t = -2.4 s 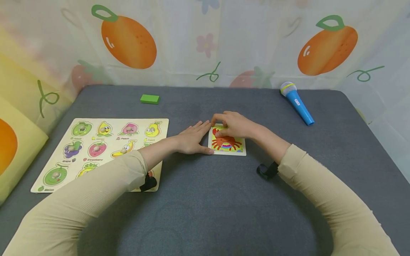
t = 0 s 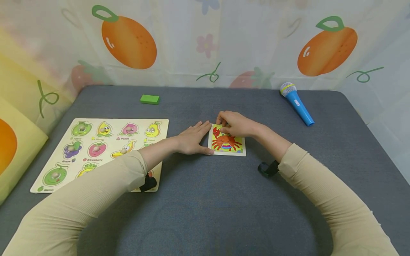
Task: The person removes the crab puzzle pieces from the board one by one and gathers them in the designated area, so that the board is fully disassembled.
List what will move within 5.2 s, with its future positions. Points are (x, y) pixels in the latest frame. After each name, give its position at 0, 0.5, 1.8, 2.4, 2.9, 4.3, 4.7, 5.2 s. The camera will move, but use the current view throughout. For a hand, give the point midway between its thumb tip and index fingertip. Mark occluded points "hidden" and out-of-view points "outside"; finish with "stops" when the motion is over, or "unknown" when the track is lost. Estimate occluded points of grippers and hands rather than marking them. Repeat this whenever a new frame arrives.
yellow puzzle piece with red crab claw: (217, 131) (217, 130) (218, 128) (227, 122) (245, 119) (253, 123) stops
right hand: (215, 128) (215, 127) (217, 126) (225, 118) (242, 115) (249, 118) stops

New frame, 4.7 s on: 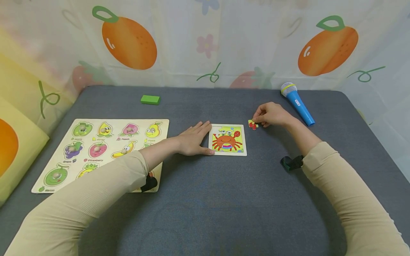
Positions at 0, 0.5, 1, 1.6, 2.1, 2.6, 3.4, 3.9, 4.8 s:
right hand: (249, 120) (248, 118) (241, 116) (226, 124) (221, 131) stops

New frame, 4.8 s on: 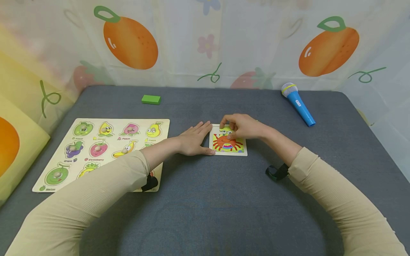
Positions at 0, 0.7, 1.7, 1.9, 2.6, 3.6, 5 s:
yellow puzzle piece with crab eyes: (226, 131) (226, 130) (227, 130) (227, 130) (227, 129) (230, 122) (260, 120)
right hand: (220, 133) (220, 133) (221, 131) (222, 131) (222, 127) (226, 119) (255, 117)

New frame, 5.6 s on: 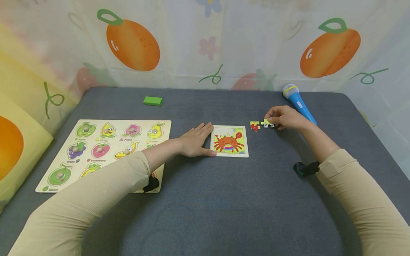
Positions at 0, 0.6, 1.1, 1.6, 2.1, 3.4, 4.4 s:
right hand: (261, 119) (263, 121) (264, 122) (264, 122) (264, 121) (245, 123) (231, 133)

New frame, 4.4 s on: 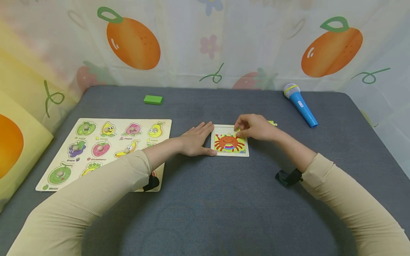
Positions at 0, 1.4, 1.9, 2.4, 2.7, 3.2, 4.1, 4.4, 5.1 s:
yellow puzzle piece with red crab claw: (238, 132) (239, 132) (239, 131) (239, 130) (239, 130) (239, 128) (241, 125) (244, 123) (258, 117)
right hand: (232, 132) (232, 135) (232, 135) (232, 131) (231, 131) (231, 129) (234, 122) (237, 120) (251, 113)

